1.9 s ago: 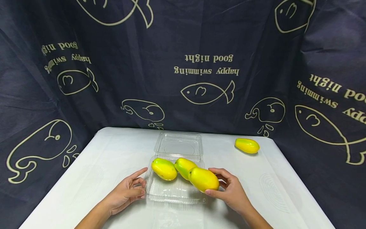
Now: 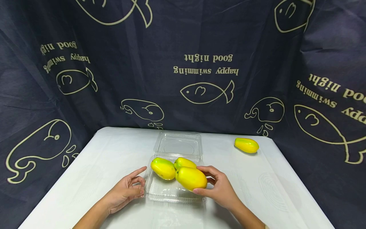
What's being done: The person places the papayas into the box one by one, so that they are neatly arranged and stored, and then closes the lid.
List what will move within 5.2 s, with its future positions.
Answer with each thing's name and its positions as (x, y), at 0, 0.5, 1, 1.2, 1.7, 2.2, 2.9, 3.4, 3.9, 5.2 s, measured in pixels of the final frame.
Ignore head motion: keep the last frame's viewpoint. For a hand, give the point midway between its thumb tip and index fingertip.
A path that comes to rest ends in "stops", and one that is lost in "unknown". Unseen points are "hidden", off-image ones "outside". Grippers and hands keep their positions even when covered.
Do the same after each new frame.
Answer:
yellow papaya: (191, 179) (186, 178) (181, 177) (179, 178) (175, 179) (173, 180) (169, 181) (167, 181) (166, 182) (162, 183)
right hand: (195, 179) (190, 179) (185, 179) (183, 179) (180, 180) (177, 181) (174, 181) (172, 181) (171, 183) (167, 184)

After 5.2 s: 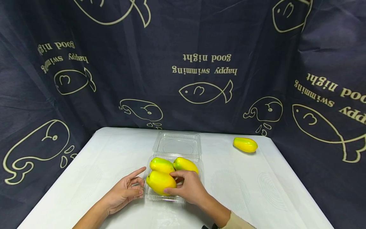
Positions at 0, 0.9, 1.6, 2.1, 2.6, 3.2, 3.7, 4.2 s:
right hand: (166, 184) (165, 187) (165, 187) (165, 188) (166, 188) (168, 187) (173, 184) (180, 183)

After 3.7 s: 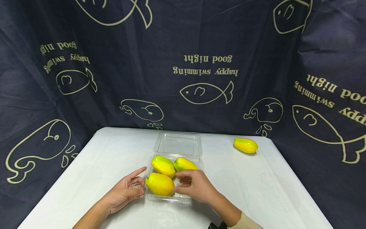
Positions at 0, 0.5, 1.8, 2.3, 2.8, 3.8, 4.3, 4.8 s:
right hand: (174, 184) (181, 182) (207, 166) (214, 162) (221, 157) (236, 148) (243, 146) (247, 144)

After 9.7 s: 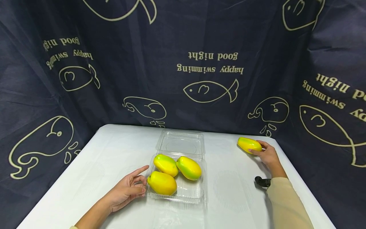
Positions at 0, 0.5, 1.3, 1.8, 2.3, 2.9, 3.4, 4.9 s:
yellow papaya with green streak: (250, 146) (250, 146) (249, 146) (249, 147) (247, 148) (245, 150) (243, 152) (237, 162)
right hand: (255, 146) (255, 146) (255, 147) (253, 147) (252, 148) (249, 150) (248, 152) (242, 163)

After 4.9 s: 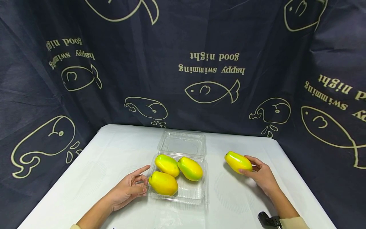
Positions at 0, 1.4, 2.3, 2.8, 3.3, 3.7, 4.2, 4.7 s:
yellow papaya with green streak: (238, 163) (230, 170) (225, 173) (223, 173) (221, 175) (219, 176) (216, 178) (213, 177)
right hand: (243, 163) (235, 171) (230, 174) (228, 176) (226, 177) (223, 179) (221, 179) (218, 179)

